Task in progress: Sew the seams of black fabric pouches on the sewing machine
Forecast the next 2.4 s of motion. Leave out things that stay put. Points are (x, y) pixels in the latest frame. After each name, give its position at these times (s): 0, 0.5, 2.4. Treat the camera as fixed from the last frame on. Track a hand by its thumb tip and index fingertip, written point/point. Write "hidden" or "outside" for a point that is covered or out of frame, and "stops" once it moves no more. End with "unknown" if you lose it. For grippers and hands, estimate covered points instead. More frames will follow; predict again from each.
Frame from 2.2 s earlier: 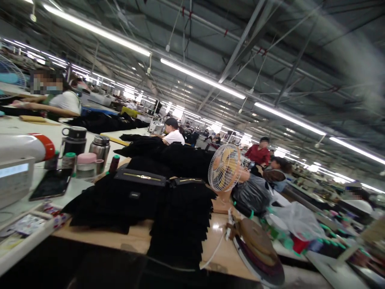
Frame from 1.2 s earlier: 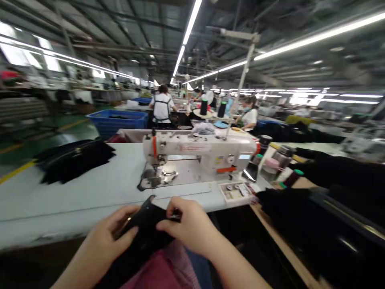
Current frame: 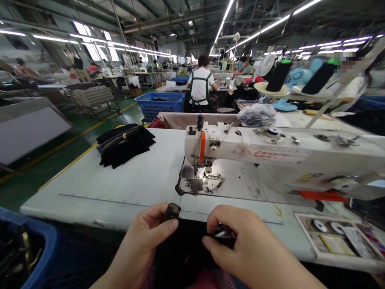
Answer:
black fabric zipper pouch: (183, 249) (191, 228) (160, 191)
metal thread snips: (224, 234) (246, 217) hidden
left hand: (180, 222)/(179, 216) (175, 208)/(170, 201) (183, 169)/(184, 172)
right hand: (215, 240)/(215, 242) (215, 214)/(227, 219) unknown

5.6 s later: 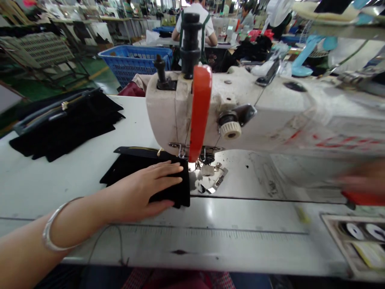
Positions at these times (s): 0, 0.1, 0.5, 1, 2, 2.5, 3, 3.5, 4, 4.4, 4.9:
black fabric zipper pouch: (147, 173) (148, 173) (151, 172) (149, 174) (148, 175) (147, 174) (148, 175) (148, 175) (148, 167) (156, 165) (151, 167)
metal thread snips: hidden (257, 229) (192, 211) (201, 203) (228, 163) (227, 184) (202, 217) (203, 220) (199, 214) stops
metal swing-away seam guide: (211, 179) (211, 179) (211, 179) (211, 179) (206, 179) (205, 178) (209, 170) stops
left hand: (170, 198)/(182, 179) (166, 185)/(182, 180) (160, 165)/(179, 159) (166, 191)/(187, 173) (164, 193)/(187, 174) (165, 192)/(187, 174) (169, 187)/(189, 182) (171, 188)/(189, 184) (166, 181)/(188, 175) (122, 171)/(148, 167) (131, 153)/(122, 133)

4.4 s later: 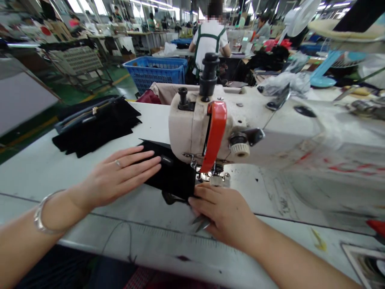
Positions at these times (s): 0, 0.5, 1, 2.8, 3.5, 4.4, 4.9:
black fabric zipper pouch: (167, 170) (162, 171) (162, 170) (161, 167) (162, 166) (161, 163) (163, 150)
metal thread snips: (203, 222) (201, 223) (206, 227) (210, 219) (209, 220) (206, 215) (202, 205)
left hand: (138, 173)/(161, 172) (145, 156)/(139, 137) (188, 196)/(194, 196) (191, 193)/(193, 199) (190, 192)/(194, 198) (183, 192)/(191, 196) (189, 172)/(192, 179)
right hand: (205, 215)/(188, 204) (203, 215)/(190, 211) (209, 220)/(193, 210) (214, 212)/(196, 202) (217, 216)/(196, 201) (213, 212)/(193, 194) (208, 196)/(197, 184)

